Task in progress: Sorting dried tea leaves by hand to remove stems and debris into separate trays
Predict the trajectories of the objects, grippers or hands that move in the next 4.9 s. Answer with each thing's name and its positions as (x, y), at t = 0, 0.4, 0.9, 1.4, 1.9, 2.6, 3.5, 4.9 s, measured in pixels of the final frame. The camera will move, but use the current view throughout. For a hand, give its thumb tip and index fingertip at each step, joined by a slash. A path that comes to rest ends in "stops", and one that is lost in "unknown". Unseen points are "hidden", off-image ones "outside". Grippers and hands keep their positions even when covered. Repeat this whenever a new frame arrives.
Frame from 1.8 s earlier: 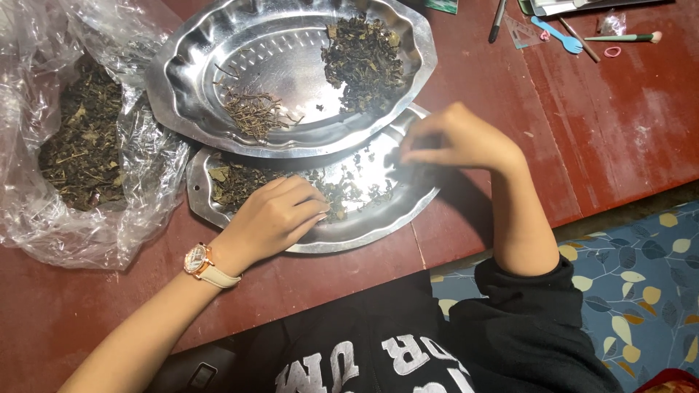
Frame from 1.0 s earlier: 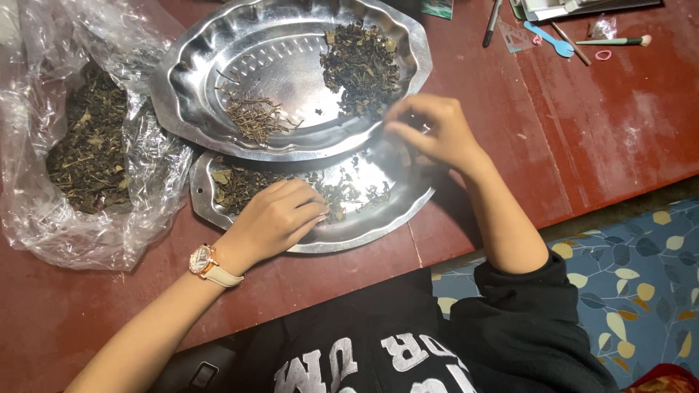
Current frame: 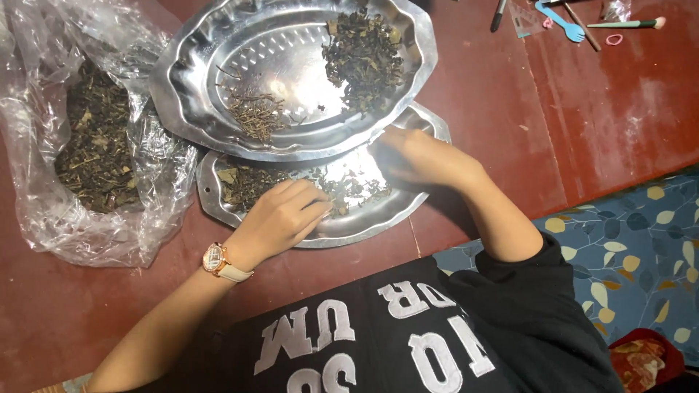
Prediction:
loose dried tea leaf bits: (347, 189) (352, 191) (362, 193) (359, 198) (354, 199) (343, 204) (343, 202) (361, 196)
left hand: (326, 210)/(323, 211) (336, 214)/(335, 210) (351, 195)/(351, 190) (333, 205)/(341, 189) (337, 185)/(343, 186) (345, 179)/(350, 172) (347, 199)/(358, 169) (341, 186)/(348, 183)
right hand: (388, 177)/(378, 152) (394, 172)/(387, 160) (383, 170)/(383, 162) (371, 162)/(379, 170) (369, 177)/(376, 174) (364, 181)/(373, 179) (360, 205)/(364, 197) (394, 164)/(396, 156)

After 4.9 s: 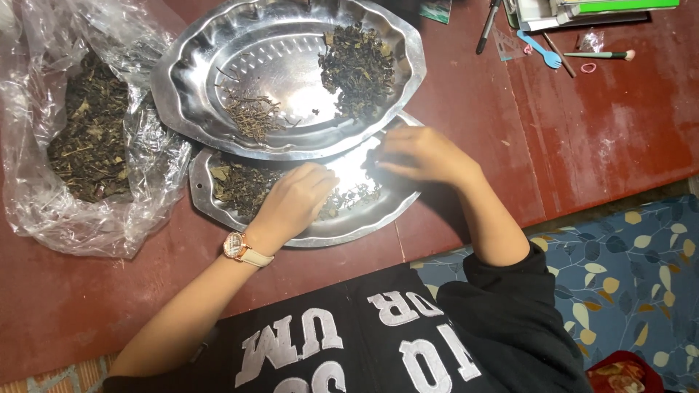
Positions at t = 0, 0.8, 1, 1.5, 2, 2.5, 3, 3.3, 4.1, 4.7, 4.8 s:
left hand: (328, 188)/(336, 185) (329, 185)/(335, 186) (330, 186)/(336, 186) (333, 190)/(334, 192) (331, 193)/(326, 205) (337, 205)/(328, 203) (338, 202)/(331, 203) (337, 200)/(330, 203) (336, 199)/(331, 202) (327, 208)/(323, 204) (326, 201)/(321, 202)
right hand: (379, 167)/(382, 158) (376, 184)/(377, 177) (378, 191)/(377, 179) (376, 173)/(370, 166) (388, 115)/(389, 89) (370, 173)/(370, 153) (365, 178)/(365, 164) (362, 177)/(365, 167) (383, 136)/(388, 129) (354, 201)/(358, 188) (352, 207)/(358, 193)

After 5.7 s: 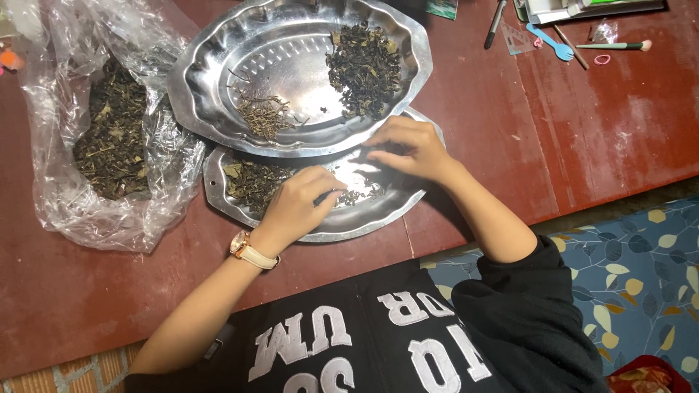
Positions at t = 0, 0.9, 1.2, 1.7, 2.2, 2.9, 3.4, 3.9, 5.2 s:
loose dried tea leaf bits: (356, 194) (356, 194) (344, 197) stops
thin tea stem: hidden hidden hidden hidden (333, 169) (337, 166) (344, 149) (294, 128) hidden
left hand: (338, 192)/(343, 190) (322, 178)/(318, 195) (325, 179)/(322, 193) (332, 189)/(337, 179) (329, 181)/(334, 170) (330, 179)/(333, 166) (332, 185)/(336, 175) (335, 190)/(336, 167) (333, 197)/(341, 190)
right hand: (365, 155)/(366, 146) (354, 181)/(364, 172) (352, 188)/(361, 178) (354, 176)/(364, 169) (355, 177)/(362, 174) (347, 172)/(356, 172) (348, 155)/(355, 152) (306, 135)/(312, 132) (377, 185)/(386, 170)

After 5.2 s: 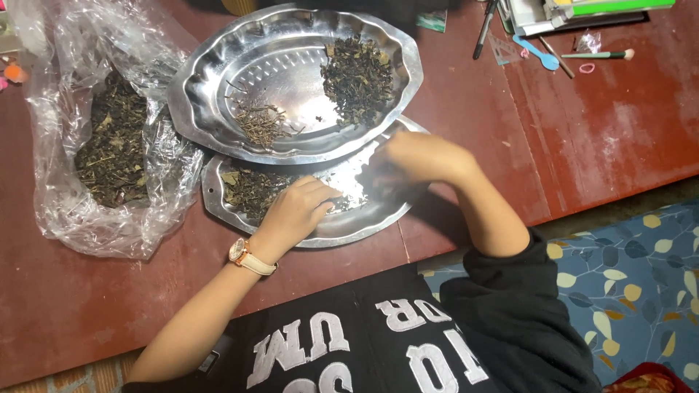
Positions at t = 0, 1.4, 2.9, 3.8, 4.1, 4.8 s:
right hand: (374, 192)/(382, 177) (373, 114)/(379, 112) (368, 190)/(364, 176) (365, 196)/(361, 187) (358, 194)/(355, 183) (354, 195)/(355, 188)

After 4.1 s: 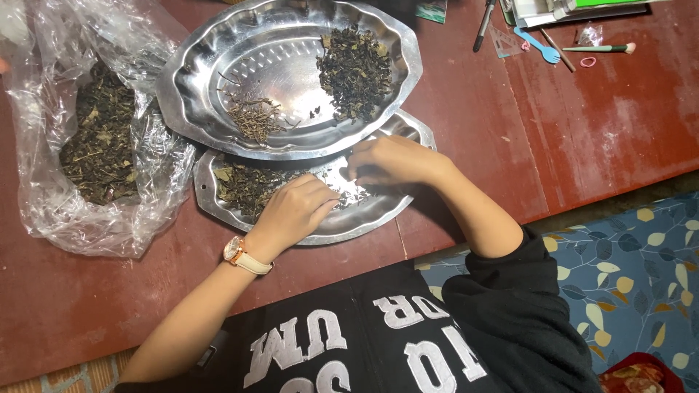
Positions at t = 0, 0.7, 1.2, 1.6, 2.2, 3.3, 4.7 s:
left hand: (334, 202)/(334, 202) (335, 202)/(334, 201) (335, 202)/(333, 203) (335, 202)/(335, 202) (336, 203)/(334, 201) (334, 203)/(334, 203) (327, 186)/(325, 187)
right hand: (355, 189)/(352, 178) (351, 191)/(352, 183) (358, 199)/(356, 187) (362, 180)/(363, 171) (327, 158)/(339, 152) (345, 120)/(331, 123) (346, 166)/(350, 155)

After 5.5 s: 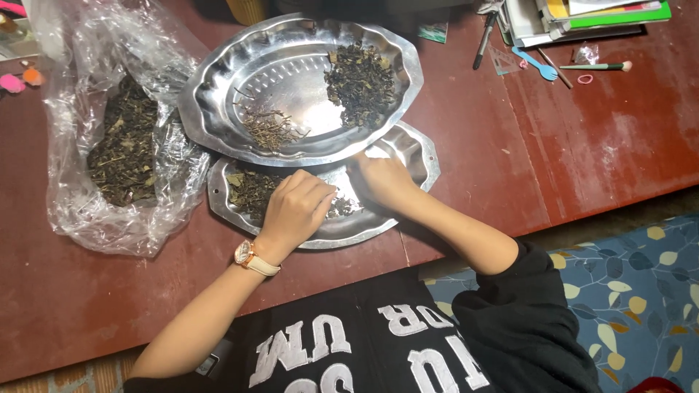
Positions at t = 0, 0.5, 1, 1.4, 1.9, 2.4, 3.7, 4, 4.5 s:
loose dried tea leaf bits: (341, 206) (341, 206) (341, 206) (330, 206) (332, 208) (334, 205) (320, 204) stops
left hand: (333, 194)/(331, 194) (333, 195)/(332, 195) (333, 194)/(329, 195) (320, 180)/(320, 180) (326, 184)/(324, 185) (328, 195)/(327, 194) (303, 164)/(303, 165) (315, 172)/(315, 174) (319, 177)/(319, 180)
right hand: (362, 177)/(352, 161) (357, 186)/(340, 170) (361, 177)/(352, 172) (339, 195)/(339, 187) (342, 190)/(344, 182) (345, 188)/(348, 182) (339, 191)/(338, 184) stops

